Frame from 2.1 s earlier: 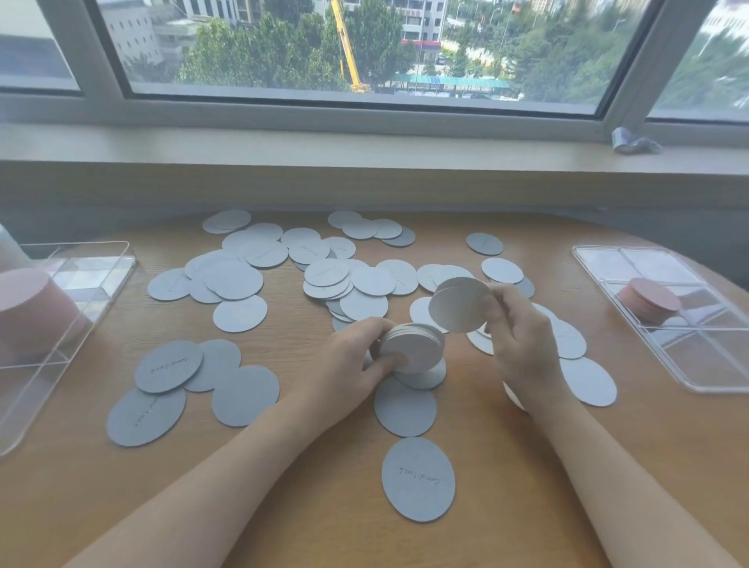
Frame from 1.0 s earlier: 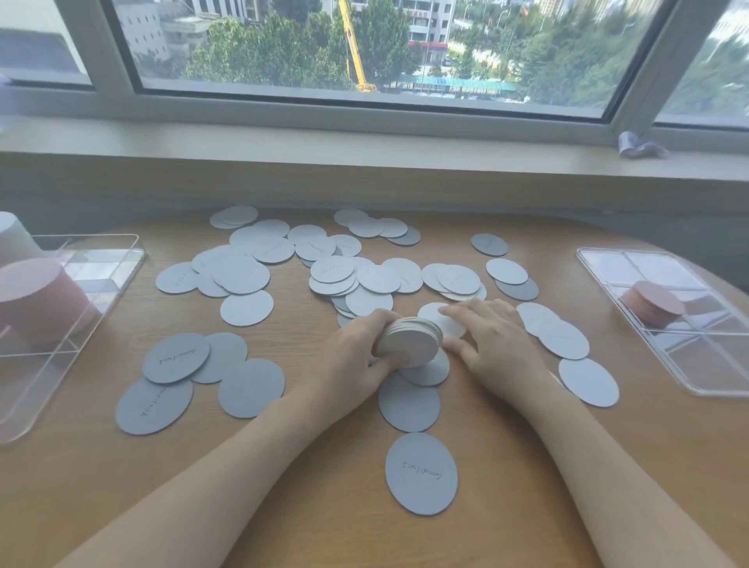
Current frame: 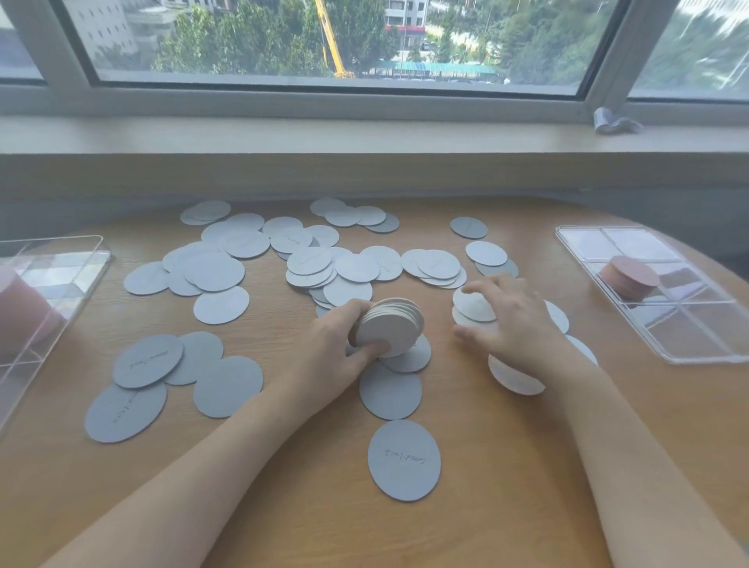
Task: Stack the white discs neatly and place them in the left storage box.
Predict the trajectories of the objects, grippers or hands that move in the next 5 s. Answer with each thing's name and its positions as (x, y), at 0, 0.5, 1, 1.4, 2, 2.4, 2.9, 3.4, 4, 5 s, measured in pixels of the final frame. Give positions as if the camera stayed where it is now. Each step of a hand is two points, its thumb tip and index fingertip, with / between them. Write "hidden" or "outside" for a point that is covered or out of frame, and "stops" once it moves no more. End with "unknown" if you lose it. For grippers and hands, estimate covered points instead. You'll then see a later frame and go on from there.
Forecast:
white disc: (582, 351) (582, 351) (582, 351) (582, 351) (582, 351) (539, 347) (449, 330) (437, 335) (490, 328) (409, 306)
white disc: (515, 371) (515, 371) (515, 371) (515, 371) (515, 371) (515, 371) (492, 345) (481, 347) (514, 346) (411, 317)
left hand: (384, 343)/(380, 317) (385, 343)/(384, 313) (383, 344)/(383, 294) (396, 346)/(379, 286) (381, 336)/(379, 300) (384, 340)/(380, 307) (384, 340)/(382, 309) (386, 339)/(385, 310) (386, 339)/(386, 309) (382, 344)/(384, 294)
right hand: (454, 324)/(464, 295) (480, 287)/(477, 293) (423, 310)/(405, 297) (405, 345)/(388, 282) (454, 355)/(468, 300) (497, 384)/(519, 343) (492, 339)/(500, 355) (443, 356)/(439, 308) (487, 335)/(493, 310) (428, 321)/(399, 292)

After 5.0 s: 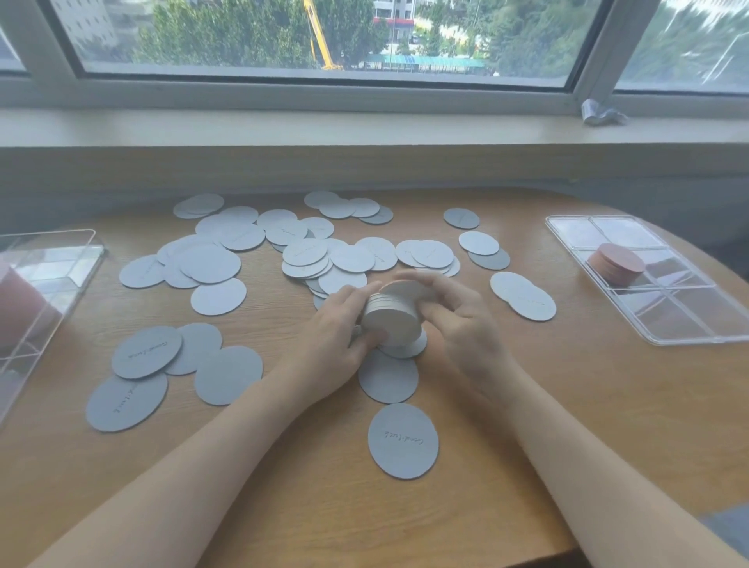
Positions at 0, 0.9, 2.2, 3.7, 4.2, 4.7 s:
stack of white discs: (391, 317) (390, 317) (389, 316) (411, 297) (410, 298) (399, 300)
pair of white discs: (523, 295) (519, 292) (425, 279) hidden hidden hidden
white disc: (218, 295) (218, 295) (218, 295) hidden (251, 271) (334, 313)
white disc: (209, 263) (209, 263) (209, 263) (234, 273) (251, 265) (336, 309)
left hand: (380, 331)/(381, 283) (381, 329)/(388, 290) (379, 328)/(384, 282) (250, 283)/(226, 264) (226, 245)/(224, 268) (331, 279)/(326, 288)
right hand: (424, 307)/(396, 279) (537, 303)/(517, 274) (435, 258)/(432, 253) (409, 315)/(408, 274) (406, 315)/(408, 275) (387, 316)/(397, 268)

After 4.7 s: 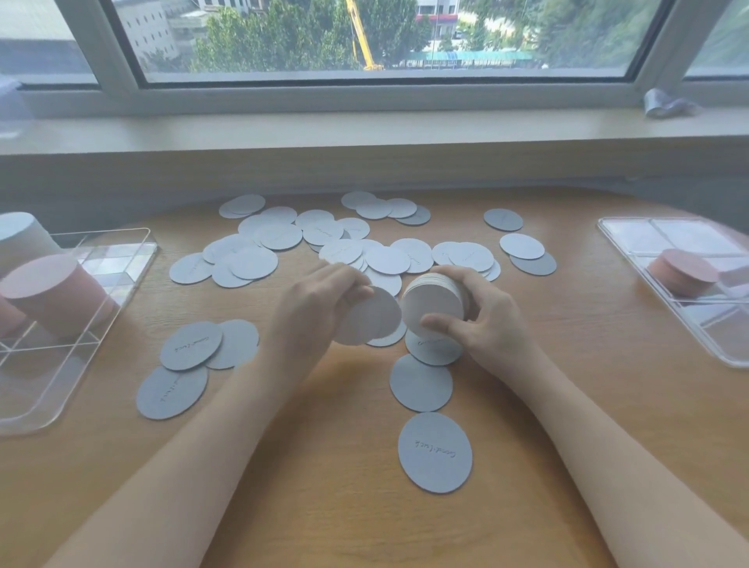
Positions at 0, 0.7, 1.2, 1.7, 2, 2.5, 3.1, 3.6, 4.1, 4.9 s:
gray disc with writing: (386, 331) (386, 331) (386, 331) (345, 328) (349, 315) stops
white disc: (382, 281) (382, 281) (382, 281) (368, 288) (370, 283) (401, 303) hidden hidden hidden hidden
white disc: hidden hidden hidden hidden (370, 293) (371, 290) (372, 286) (374, 276) (370, 292) (403, 306)
left hand: (364, 282)/(359, 290) (398, 308)/(397, 302) (358, 296)/(364, 279) (335, 300)/(361, 285) (338, 294)/(351, 288) (378, 288)/(385, 285) (363, 296)/(368, 280) (363, 279)/(360, 283) (358, 259)/(357, 262) (388, 276)/(387, 281)
right hand: (421, 321)/(432, 272) (429, 322)/(416, 271) (435, 317)/(432, 270) (436, 314)/(438, 269) (436, 314)/(438, 270) (441, 303)/(433, 267) (434, 312)/(442, 266) (434, 313)/(441, 268) (434, 313)/(441, 268) (428, 297)/(429, 263)

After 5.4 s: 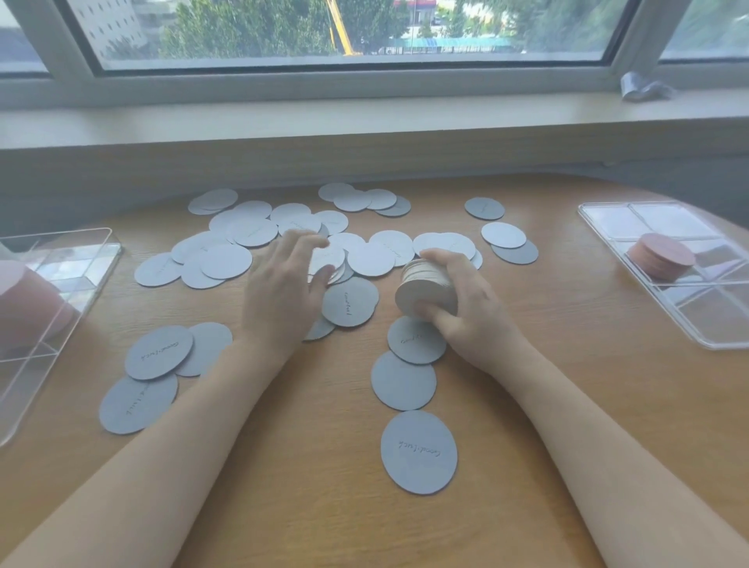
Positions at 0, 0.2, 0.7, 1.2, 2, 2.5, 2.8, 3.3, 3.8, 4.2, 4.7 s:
stack of white discs: (425, 290) (425, 292) (425, 291) (427, 289) (414, 292) (408, 293) (404, 295) stops
small bunch of white discs: (326, 260) (325, 260) (314, 246) (361, 282) hidden hidden hidden hidden hidden hidden hidden
white disc: (428, 244) (428, 244) (428, 244) (428, 244) (428, 244) (428, 244) (428, 244) (428, 244) (428, 244) (435, 254) (442, 262)
left hand: (326, 267)/(322, 246) (321, 279)/(315, 256) (295, 249)/(297, 252) (332, 260)/(340, 262) (406, 307)/(398, 247) (397, 313)/(391, 250) (391, 306)/(391, 260) (392, 307)/(391, 261) (388, 309)/(390, 261) (394, 307)/(381, 246) (394, 312)/(385, 254)
right hand: (418, 306)/(423, 252) (417, 307)/(421, 254) (416, 308)/(421, 255) (421, 304)/(424, 254) (405, 310)/(410, 249) (404, 312)/(405, 253) (443, 256)/(448, 227) (436, 262)/(441, 245) (479, 228)/(460, 231) (414, 257)/(391, 253) (432, 269)/(428, 250)

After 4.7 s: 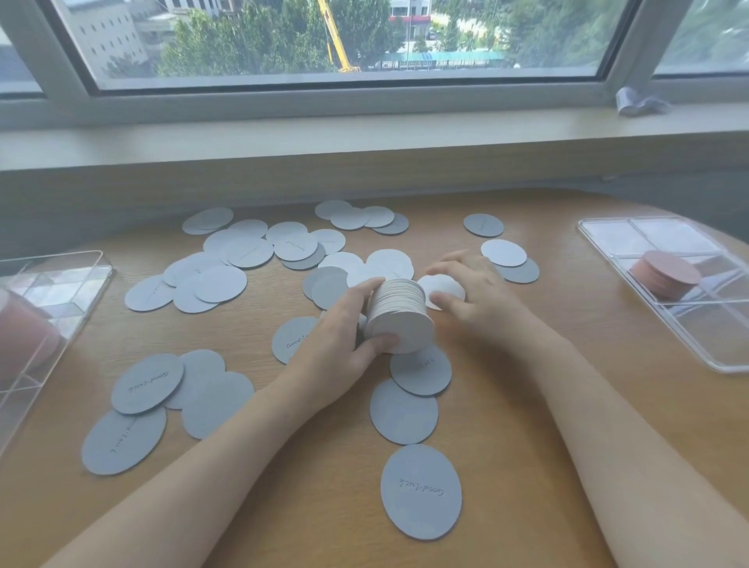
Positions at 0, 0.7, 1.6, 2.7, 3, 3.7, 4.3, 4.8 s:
stack of white discs: (399, 316) (399, 318) (450, 279) (443, 282) (440, 286) (429, 288) stops
white disc: (441, 290) (410, 287) hidden hidden hidden hidden hidden hidden
white disc: (503, 253) (503, 253) (503, 253) (503, 253) (503, 253) (503, 253) (503, 253) (493, 265)
left hand: (393, 337)/(382, 277) (389, 328)/(377, 267) (347, 297)/(358, 269) (394, 263)/(390, 258) (388, 261)/(383, 257) (420, 268)/(407, 233) (420, 305)/(414, 261) (425, 308)/(413, 265)
right hand: (431, 291)/(427, 271) (423, 269)/(405, 269) (440, 297)/(454, 246) (438, 301)/(436, 247) (436, 307)/(433, 255) (422, 311)/(425, 245) (447, 304)/(466, 238) (492, 268)/(492, 254)

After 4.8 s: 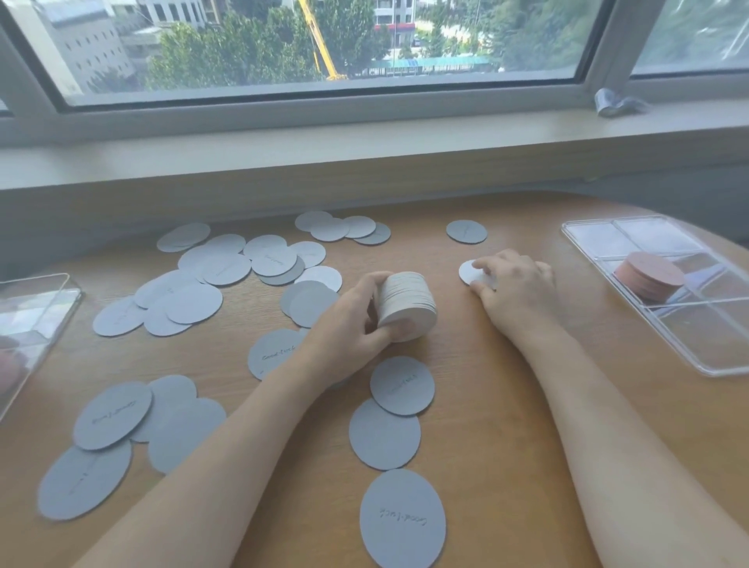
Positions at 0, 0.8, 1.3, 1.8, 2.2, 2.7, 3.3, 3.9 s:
stack of white discs: (406, 306) (405, 304) (408, 301) (405, 301) (406, 301) (406, 290) (401, 292) (389, 298)
white disc: (475, 273) (411, 271) hidden hidden hidden hidden hidden hidden
white disc: (318, 280) (318, 280) (318, 280) (318, 280) (322, 298) (343, 291) (353, 306) hidden
gray disc: (312, 307) (312, 307) (312, 307) (317, 304) (302, 342) stops
gray disc with writing: hidden hidden (322, 374) (322, 396) stops
left hand: (406, 321)/(392, 277) (405, 313)/(386, 255) (397, 314)/(384, 260) (345, 296)/(320, 293) (338, 307)/(327, 262) (360, 287)/(348, 284) (349, 299)/(347, 290) (382, 313)/(372, 254)
right hand: (474, 276)/(475, 261) (420, 276)/(412, 271) (408, 320)/(411, 275) (405, 320)/(409, 274) (405, 319)/(410, 274) (399, 304)/(420, 256) (390, 314)/(410, 257) (377, 322)/(402, 245)

